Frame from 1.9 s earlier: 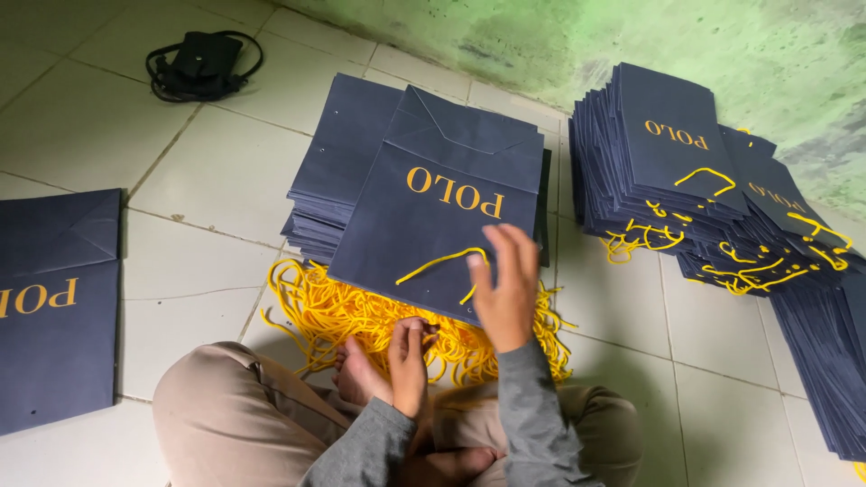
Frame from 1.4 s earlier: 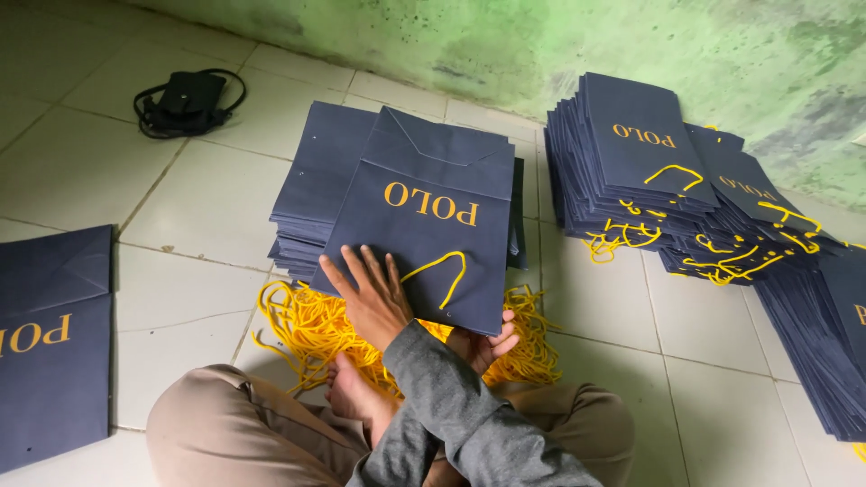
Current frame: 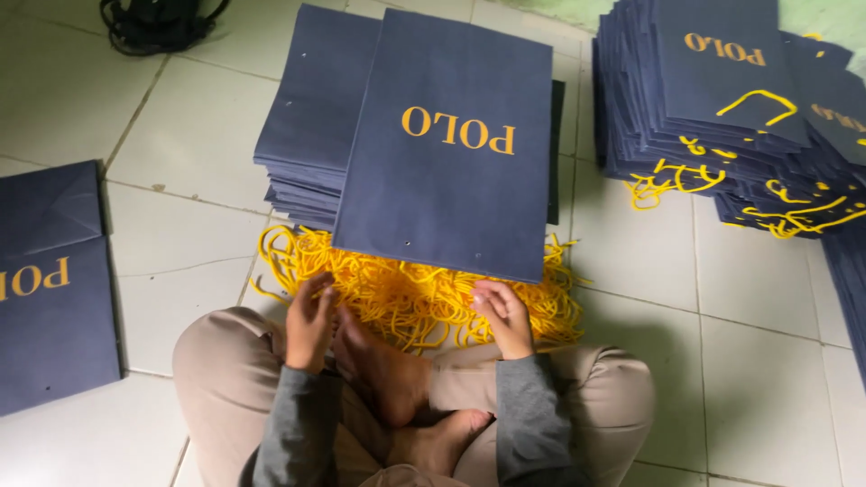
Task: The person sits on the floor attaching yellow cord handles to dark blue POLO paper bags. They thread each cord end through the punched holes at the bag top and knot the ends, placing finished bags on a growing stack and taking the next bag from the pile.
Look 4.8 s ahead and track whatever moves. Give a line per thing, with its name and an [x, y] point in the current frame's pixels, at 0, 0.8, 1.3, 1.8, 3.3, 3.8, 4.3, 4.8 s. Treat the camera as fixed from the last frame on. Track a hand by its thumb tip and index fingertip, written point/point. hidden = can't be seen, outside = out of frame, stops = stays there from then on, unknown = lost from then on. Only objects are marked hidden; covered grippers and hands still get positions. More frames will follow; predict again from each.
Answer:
bundle of yellow cords: [521, 304] [514, 309] [578, 304] [597, 324] [519, 319] stops
left hand: [332, 289]/[329, 274] [383, 317]/[383, 302] [377, 299]/[374, 279] [361, 341]/[382, 300] [333, 302]/[314, 288] [341, 294]/[341, 288] [335, 299]/[339, 282] [354, 309]/[366, 300]
right hand: [476, 299]/[479, 283] [439, 306]/[448, 268] [602, 331]/[632, 294] [601, 348]/[606, 309] [420, 328]/[401, 327] [398, 321]/[391, 304] [405, 313]/[402, 312] [398, 324]/[399, 302]

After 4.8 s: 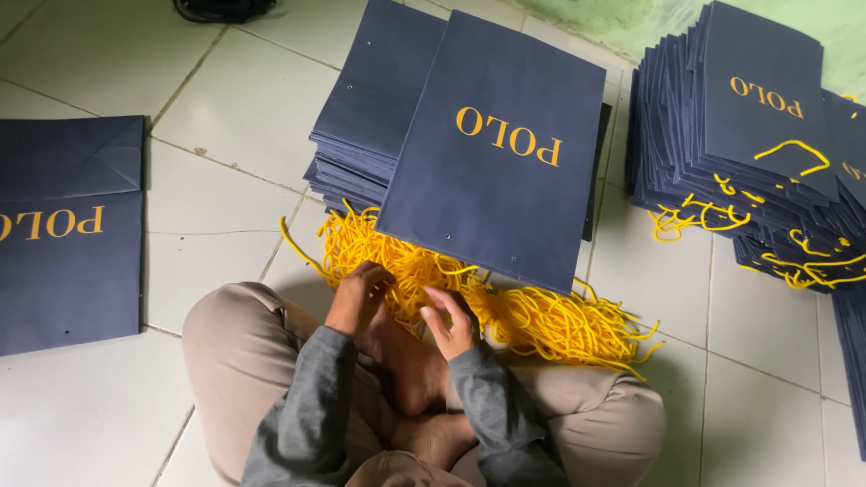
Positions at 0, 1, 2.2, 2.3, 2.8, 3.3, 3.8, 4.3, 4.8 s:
dark blue POLO paper bag: [497, 153] [497, 153] [487, 148] [485, 150] [486, 153] [477, 154] [476, 156] [475, 152] [477, 149]
yellow cord handle: hidden [467, 327] [481, 260] [474, 257] [465, 246] [461, 248] [462, 253] [470, 243] [462, 237]
left hand: [382, 290]/[394, 283] [444, 332]/[454, 322] [452, 262]/[447, 246] [451, 262]/[448, 248] [455, 262]/[452, 252] [453, 266]/[444, 243] [456, 270]/[442, 243] [445, 267]/[439, 241] [437, 258]/[441, 243]
right hand: [424, 311]/[426, 291] [522, 360]/[530, 323] [473, 255]/[466, 245] [465, 250]/[456, 240] [454, 245]/[447, 237] [455, 246]/[449, 237] [450, 246]/[448, 241] [447, 240]/[452, 240] [445, 236]/[447, 236]

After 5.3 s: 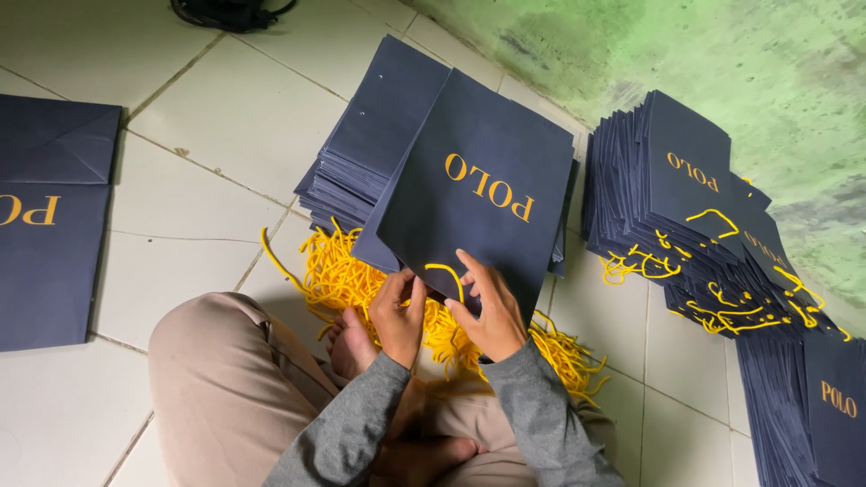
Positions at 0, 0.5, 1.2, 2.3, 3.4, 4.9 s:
dark blue POLO paper bag: [476, 200] [479, 194] [484, 195] [480, 201] [476, 200] [491, 191]
yellow cord handle: [449, 272] [435, 264] [486, 293] [464, 327] [460, 323] [460, 264]
left hand: [417, 277]/[419, 274] [395, 352]/[402, 352] [458, 295]/[466, 294] [454, 304]/[463, 302] [458, 308]/[463, 304] [460, 369]/[468, 365]
right hand: [450, 302]/[460, 250] [449, 288]/[449, 270] [544, 331]/[541, 318] [493, 301]/[493, 293] [482, 298]/[482, 301] [497, 314]/[499, 288]

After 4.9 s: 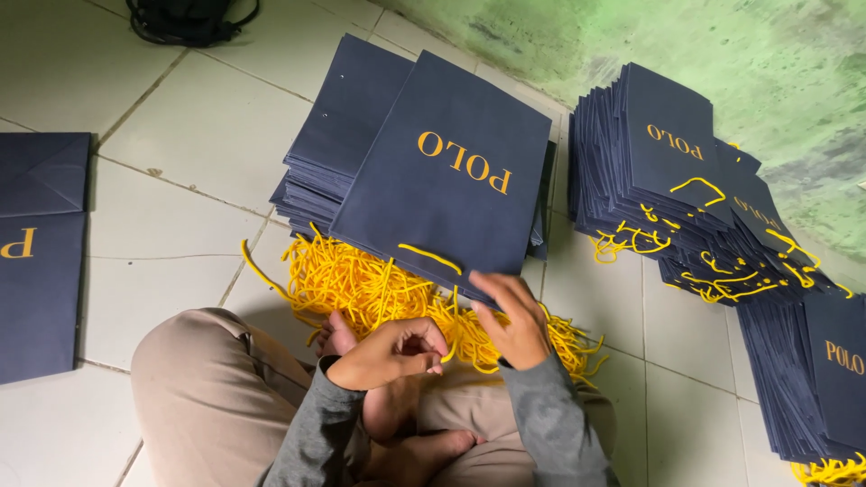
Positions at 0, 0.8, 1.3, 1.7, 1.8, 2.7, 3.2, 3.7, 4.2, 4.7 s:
left hand: [439, 362]/[446, 357] [447, 328]/[457, 311] [436, 315]/[438, 311] [434, 316]/[439, 307] [429, 313]/[434, 308] [434, 309]/[432, 308] [422, 304]/[425, 307] [423, 303]/[426, 306] [437, 315]/[436, 303] [431, 315]/[432, 311]
right hand: [472, 304]/[471, 277] [459, 360]/[459, 350] [451, 303]/[445, 303] [447, 300]/[443, 294] [441, 307]/[438, 298] [443, 305]/[440, 304] [446, 306]/[440, 307] [457, 302]/[435, 292] [446, 307]/[441, 302] [454, 299]/[446, 300]

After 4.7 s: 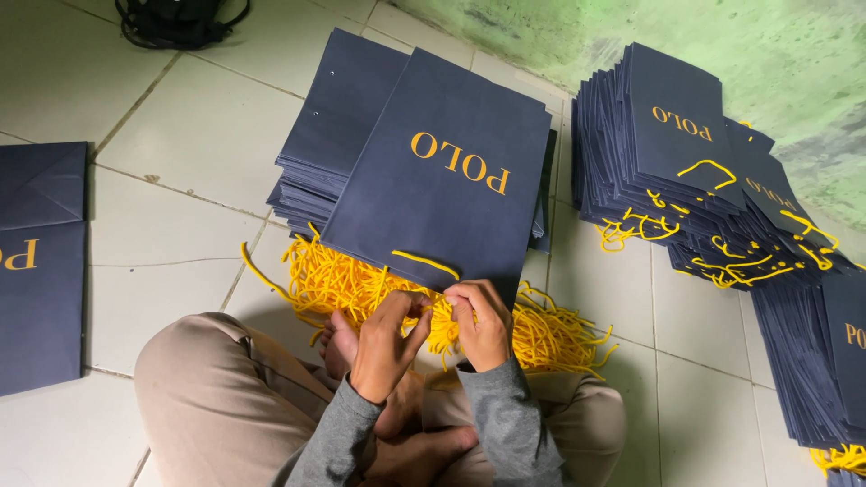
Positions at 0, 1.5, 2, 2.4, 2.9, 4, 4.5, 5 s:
yellow cord handle: [428, 261] [425, 265] [428, 261] [430, 257] [433, 259] [437, 267] [438, 263] [446, 264]
left hand: [430, 311]/[430, 306] [392, 311]/[395, 315] [401, 301]/[408, 297] [371, 293]/[376, 285] [367, 287]/[374, 281] [378, 283]/[378, 280] [370, 287]/[369, 282] [372, 288]/[373, 287]
right hand: [452, 294]/[445, 295] [450, 314]/[440, 306] [416, 334]/[415, 328] [400, 294]/[395, 298] [384, 268]/[386, 262] [394, 278]/[390, 278] [387, 289]/[388, 277] [398, 284]/[389, 283]

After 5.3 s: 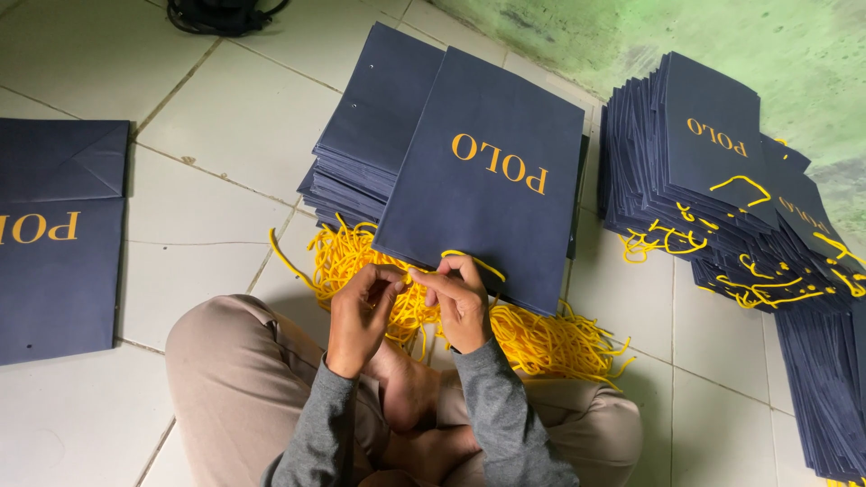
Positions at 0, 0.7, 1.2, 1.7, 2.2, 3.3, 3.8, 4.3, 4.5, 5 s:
bundle of yellow cords: [549, 344] [549, 344] [549, 344] [549, 344] [549, 344] [569, 346] [541, 342] [512, 324] [505, 322] [500, 322]
loose pile of yellow cords: [368, 273] [368, 273] [368, 273] [368, 273] [368, 273] [385, 285] [329, 264] [295, 270] [291, 271] [304, 273]
left hand: [398, 282]/[400, 282] [401, 284]/[404, 280] [417, 293]/[415, 283] [416, 294]/[411, 290] [425, 295]/[420, 284] [395, 333]/[392, 338] [377, 287]/[381, 272] [341, 284]/[349, 278] [337, 286]/[340, 286] [347, 295]/[322, 241]
right hand: [438, 274]/[412, 269] [428, 276]/[412, 272] [425, 279]/[421, 281] [432, 282]/[425, 273] [431, 288]/[424, 285] [487, 348]/[491, 314] [494, 349]/[508, 311] [434, 303]/[449, 275] [429, 322]/[423, 301] [432, 305]/[434, 284]

